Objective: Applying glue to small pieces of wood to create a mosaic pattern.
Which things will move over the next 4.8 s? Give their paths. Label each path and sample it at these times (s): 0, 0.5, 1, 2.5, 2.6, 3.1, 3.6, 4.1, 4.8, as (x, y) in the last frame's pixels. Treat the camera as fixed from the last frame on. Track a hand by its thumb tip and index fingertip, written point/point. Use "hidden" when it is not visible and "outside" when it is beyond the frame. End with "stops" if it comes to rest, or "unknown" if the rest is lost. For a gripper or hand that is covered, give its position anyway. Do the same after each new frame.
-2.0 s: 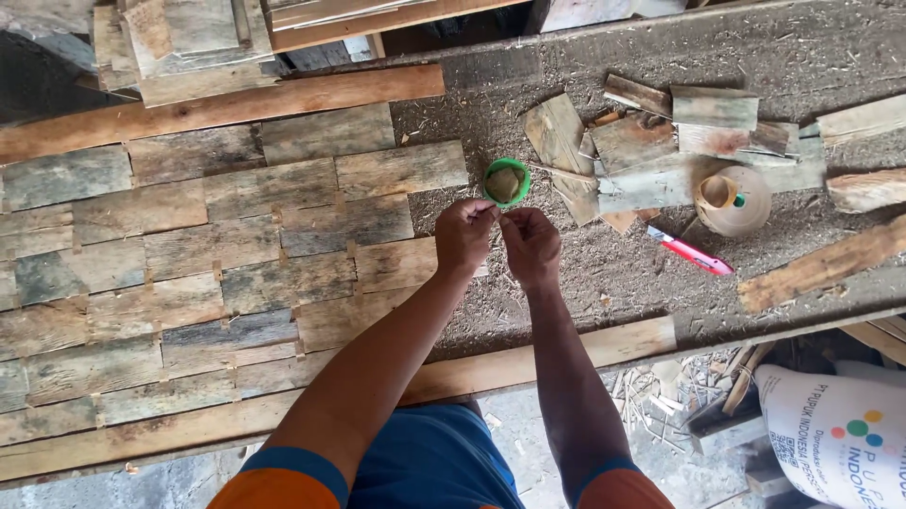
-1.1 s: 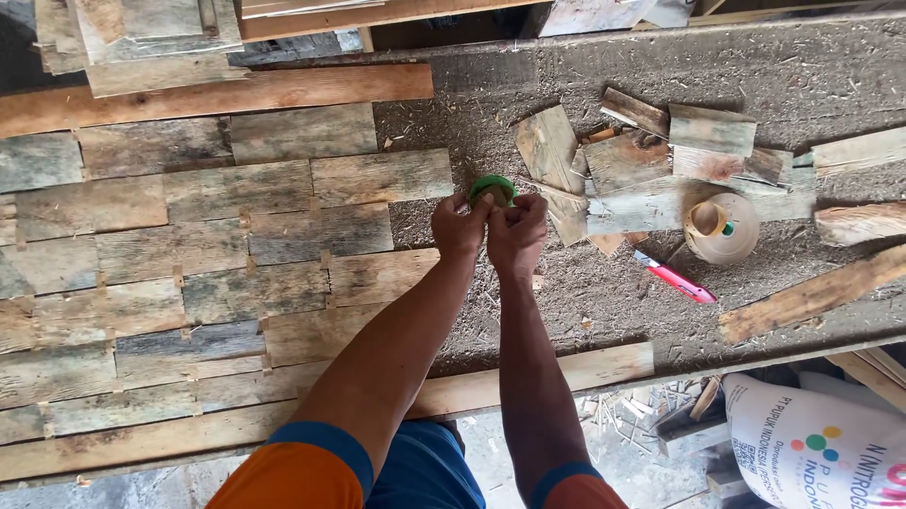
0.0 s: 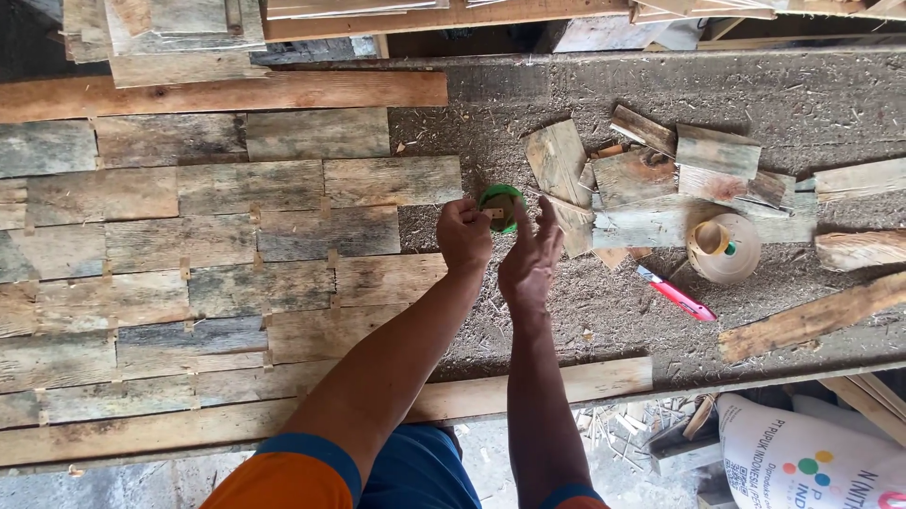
small brown paper tape strip: (493, 213) (481, 213) (378, 269) (177, 233) (176, 233) (177, 233) (174, 236) (149, 243) (159, 219)
left hand: (489, 212)/(473, 204) (471, 212)/(463, 206) (364, 273)/(358, 263) (155, 289)/(133, 262) (151, 286)/(129, 260) (145, 285)/(119, 256) (154, 289)/(114, 258) (95, 290)/(63, 271) (149, 370)/(150, 361)
right hand: (527, 236)/(518, 196) (522, 235)/(518, 204) (364, 281)/(367, 277) (125, 233)/(135, 229) (125, 234)/(134, 230) (126, 228)/(133, 223) (120, 223)/(129, 222) (110, 261)/(89, 235) (340, 325)/(343, 329)

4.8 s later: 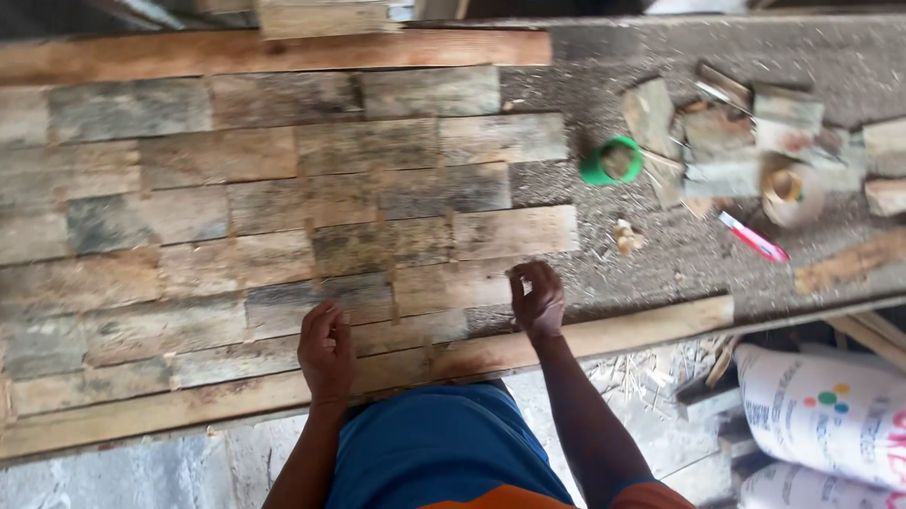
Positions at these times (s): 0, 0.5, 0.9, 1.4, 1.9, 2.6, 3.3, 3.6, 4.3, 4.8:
small brown paper tape strip: hidden hidden (656, 251) (641, 244) (638, 211) (615, 170) (621, 182) (635, 178) (618, 182) (610, 180)
left hand: (345, 317)/(341, 310) (443, 307)/(437, 299) (502, 301)/(494, 292) (625, 253)/(612, 238) (642, 208)/(636, 208) (609, 180)/(606, 175) (613, 171)/(587, 171) (622, 165)/(605, 161) (607, 181)/(592, 170) (602, 181)/(587, 174)
right hand: (512, 271)/(515, 274) (641, 265)/(633, 248) (653, 258)/(654, 254) (644, 251)/(649, 247) (641, 218)/(642, 215) (627, 176)/(643, 166) (634, 189)/(654, 180) (651, 183)/(666, 173) (651, 200)/(647, 168) (636, 206)/(642, 176)

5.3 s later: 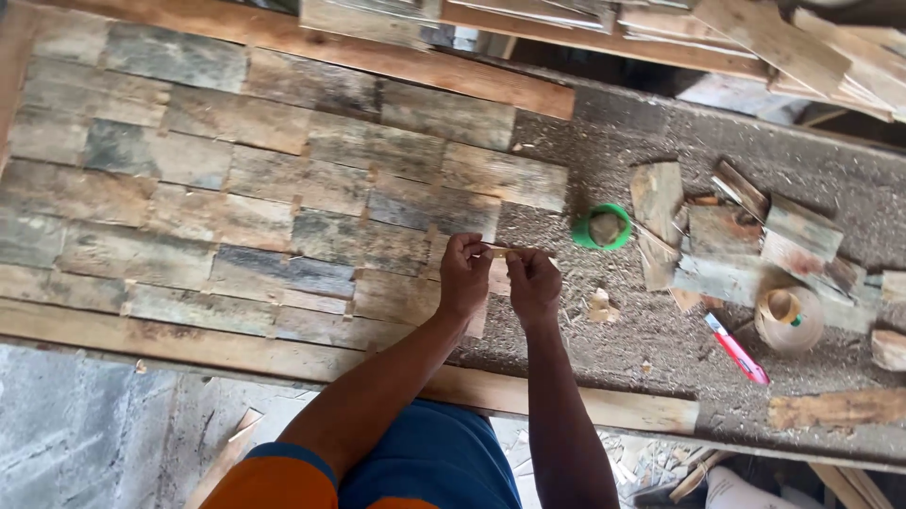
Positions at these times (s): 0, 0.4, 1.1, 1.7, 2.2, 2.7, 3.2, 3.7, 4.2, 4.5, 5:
small brown paper tape strip: (495, 253) (382, 249) (257, 176) (258, 183) (265, 183) (267, 182) (259, 185) (258, 194) (253, 190) (243, 165) (243, 165)
left hand: (492, 252)/(482, 238) (359, 256)/(349, 244) (242, 246)/(220, 218) (245, 233)/(218, 201) (254, 226)/(221, 191) (253, 225)/(220, 190) (252, 224)/(217, 189) (250, 223)/(223, 201) (247, 227)/(217, 198) (240, 221)/(218, 201) (241, 252)/(233, 238)
right hand: (511, 255)/(511, 255) (367, 243)/(374, 244) (225, 178)/(227, 175) (235, 168)/(242, 163) (232, 168)/(238, 164) (238, 156)/(241, 153) (211, 163)/(225, 157) (215, 172)/(217, 153) (208, 182)/(208, 153) (222, 181)/(224, 170) (334, 337)/(336, 328)

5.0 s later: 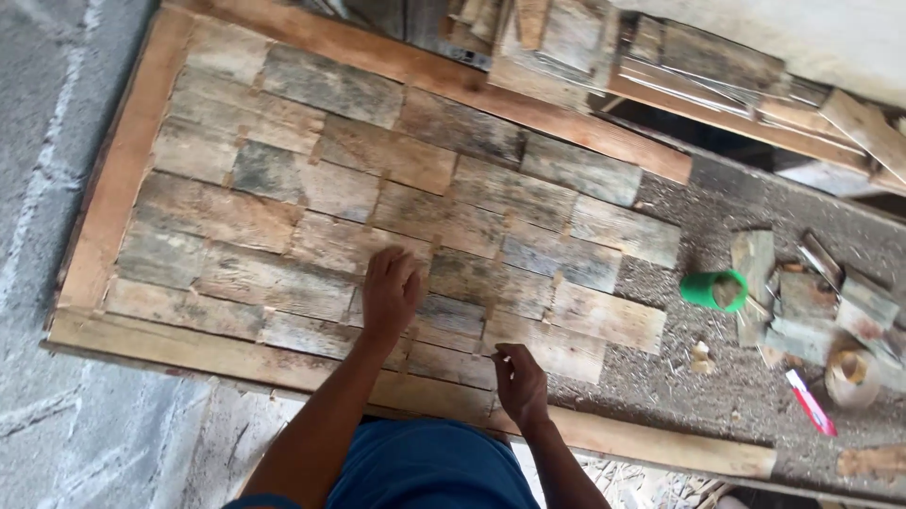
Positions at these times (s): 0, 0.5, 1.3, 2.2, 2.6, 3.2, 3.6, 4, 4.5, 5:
small brown paper tape strip: hidden hidden hidden (764, 353) (764, 333) (748, 307) (735, 291) (731, 294) (747, 300) (724, 291)
left hand: (419, 271)/(414, 258) (488, 340)/(483, 325) (590, 366)/(588, 351) (759, 350)/(741, 338) (763, 332)/(756, 327) (747, 305)/(740, 302) (734, 287)/(722, 281) (725, 284)/(691, 271) (743, 290)/(722, 276) (721, 290)/(707, 277)
right hand: (494, 357)/(496, 349) (706, 321)/(715, 312) (727, 365)/(722, 339) (774, 357)/(783, 354) (771, 339)/(771, 340) (754, 318)/(755, 315) (741, 295)/(755, 296) (741, 293)/(761, 297) (759, 307)/(777, 300) (774, 306)/(780, 297)

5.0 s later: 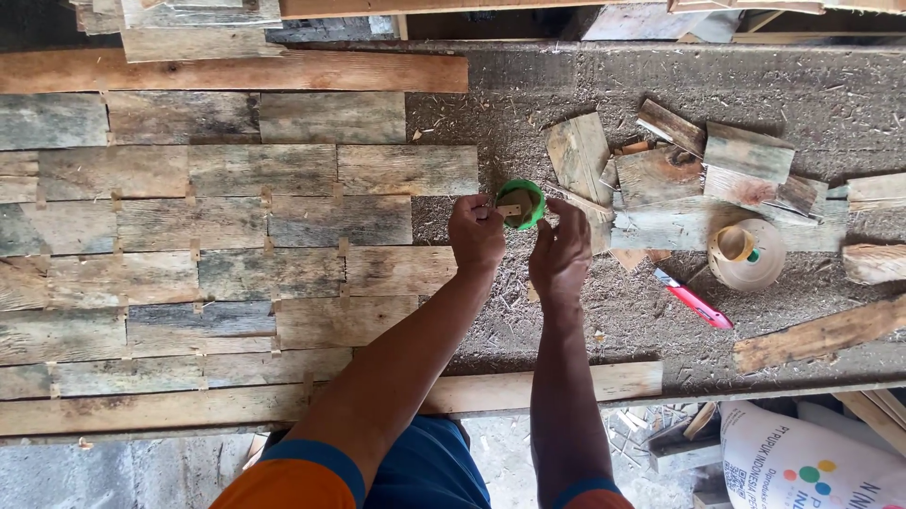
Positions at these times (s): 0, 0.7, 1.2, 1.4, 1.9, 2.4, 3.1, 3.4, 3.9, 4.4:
small brown paper tape strip: (508, 211) (481, 214) (385, 207) (380, 184) (354, 163) (346, 164) (351, 165) (353, 167) (349, 170) (341, 171)
left hand: (502, 210)/(486, 200) (469, 217)/(456, 205) (360, 213)/(347, 208) (330, 209)/(310, 193) (320, 209)/(290, 173) (309, 203)/(292, 169) (316, 211)/(312, 179) (312, 221)/(308, 178) (304, 216)/(301, 178) (305, 211)/(286, 181)
right hand: (549, 214)/(550, 201) (489, 227)/(494, 216) (369, 204)/(372, 205) (355, 180)/(357, 180) (319, 153)/(322, 152) (309, 148)/(313, 147) (300, 146)/(308, 144) (314, 140)/(317, 136) (310, 142)/(315, 139) (302, 161)/(291, 140)

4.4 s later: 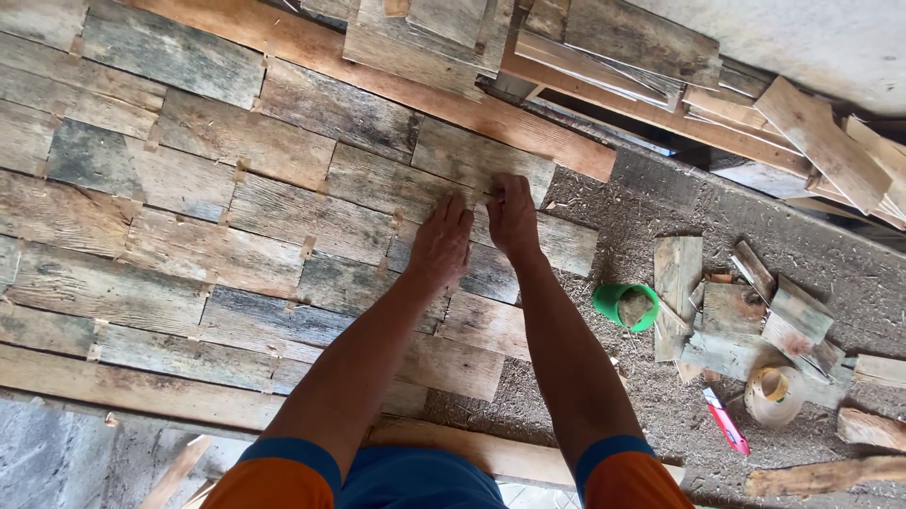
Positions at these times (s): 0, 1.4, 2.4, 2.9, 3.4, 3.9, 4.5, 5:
small brown paper tape strip: (481, 202) (489, 182) stops
small brown paper tape strip: hidden hidden hidden (651, 382) (645, 387) (667, 384) (669, 336) (655, 306)
left hand: (466, 239)/(462, 208) (451, 210)/(429, 148) (477, 354)/(463, 310) (546, 386)/(546, 355) (649, 387)/(641, 378) (662, 380)/(665, 379) (665, 336)/(664, 330) (653, 306)/(637, 282)
right hand: (490, 196)/(493, 177) (579, 408)/(580, 401) (642, 392)/(635, 372) (648, 386)/(651, 384) (644, 392)/(646, 390) (675, 391)/(677, 382) (679, 342)/(686, 341) (664, 312)/(684, 311)

